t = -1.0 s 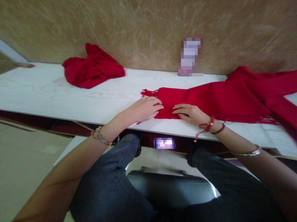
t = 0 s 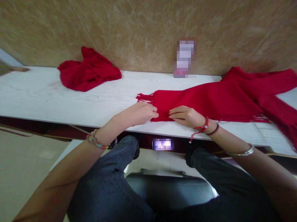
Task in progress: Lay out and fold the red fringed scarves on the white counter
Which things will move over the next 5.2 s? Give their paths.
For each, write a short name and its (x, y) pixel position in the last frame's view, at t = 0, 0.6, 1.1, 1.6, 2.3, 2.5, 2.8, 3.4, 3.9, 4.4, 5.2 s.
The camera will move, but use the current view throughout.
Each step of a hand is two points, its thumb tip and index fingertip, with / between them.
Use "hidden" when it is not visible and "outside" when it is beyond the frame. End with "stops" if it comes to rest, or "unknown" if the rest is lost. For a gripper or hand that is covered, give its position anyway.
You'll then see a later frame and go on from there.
left hand: (151, 115)/(152, 119) (149, 116)/(149, 119) (163, 117)/(166, 107) (166, 100)/(166, 93) (151, 85)/(153, 85) (160, 93)/(163, 89) (152, 97)/(153, 92) (152, 94)/(153, 92) (150, 91)/(153, 89) (150, 94)/(154, 94) (134, 96)/(135, 96)
right hand: (173, 118)/(167, 121) (172, 120)/(167, 123) (175, 113)/(170, 106) (174, 111)/(171, 103) stops

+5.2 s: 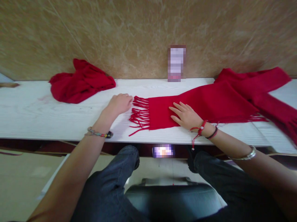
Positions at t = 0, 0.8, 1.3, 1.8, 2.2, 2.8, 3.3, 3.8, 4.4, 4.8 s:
left hand: (129, 104)/(130, 104) (139, 115)/(146, 116) (138, 116)/(143, 119) (124, 117)/(131, 121) (136, 127)/(137, 131) (157, 109)/(157, 111) (165, 101)/(163, 94) (172, 104)/(172, 98) (170, 101)/(170, 98) (171, 97)/(171, 97)

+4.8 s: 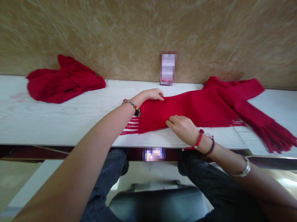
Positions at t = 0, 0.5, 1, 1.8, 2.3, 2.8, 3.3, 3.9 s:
red fringed scarf: (187, 110) (186, 103) (210, 111) (167, 106) (162, 107) (162, 106) (163, 104) (162, 103)
left hand: (162, 101)/(163, 100) (176, 77)/(179, 75) unknown
right hand: (170, 124)/(169, 127) (199, 102)/(192, 101) (235, 113)/(224, 101) (180, 112)/(172, 111) (174, 112)/(168, 112) (173, 113)/(168, 114) (176, 115)/(170, 116) (176, 119)/(170, 116)

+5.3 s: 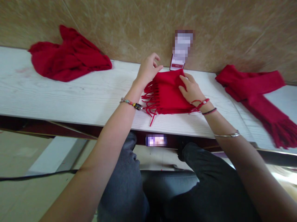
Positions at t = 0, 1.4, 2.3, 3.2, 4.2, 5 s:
left hand: (162, 66)/(162, 61) (166, 91)/(167, 90) (167, 90)/(168, 87) (166, 96)/(166, 90) stops
right hand: (179, 87)/(176, 75) (176, 97)/(172, 88) (176, 93)/(172, 84) (177, 91)/(170, 86) (169, 78)/(168, 83) (169, 74)/(169, 77)

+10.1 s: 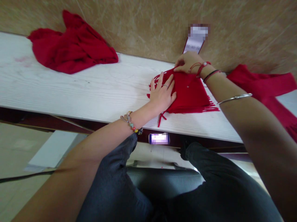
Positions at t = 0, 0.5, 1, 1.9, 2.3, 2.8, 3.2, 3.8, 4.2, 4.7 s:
red fringed scarf: (184, 92) (182, 92) (182, 92) (182, 92) (182, 92) (182, 92) (181, 92) (179, 92) (172, 92) (156, 92)
left hand: (174, 93)/(176, 81) (174, 92)/(171, 81) (173, 87)/(173, 75) (180, 89)/(182, 77) (179, 93)/(180, 83) (196, 96)/(201, 88) (205, 95)/(202, 98) (200, 95)/(193, 99) (195, 93)/(184, 98) (162, 93)/(156, 95)
right hand: (175, 71)/(175, 69) (183, 74)/(179, 65) (184, 73)/(183, 65) (186, 92)/(185, 82) (185, 93)/(181, 84) (203, 92)/(201, 83) (199, 96)/(195, 87) (199, 97)/(193, 89) (199, 97)/(194, 89) (202, 97)/(198, 90)

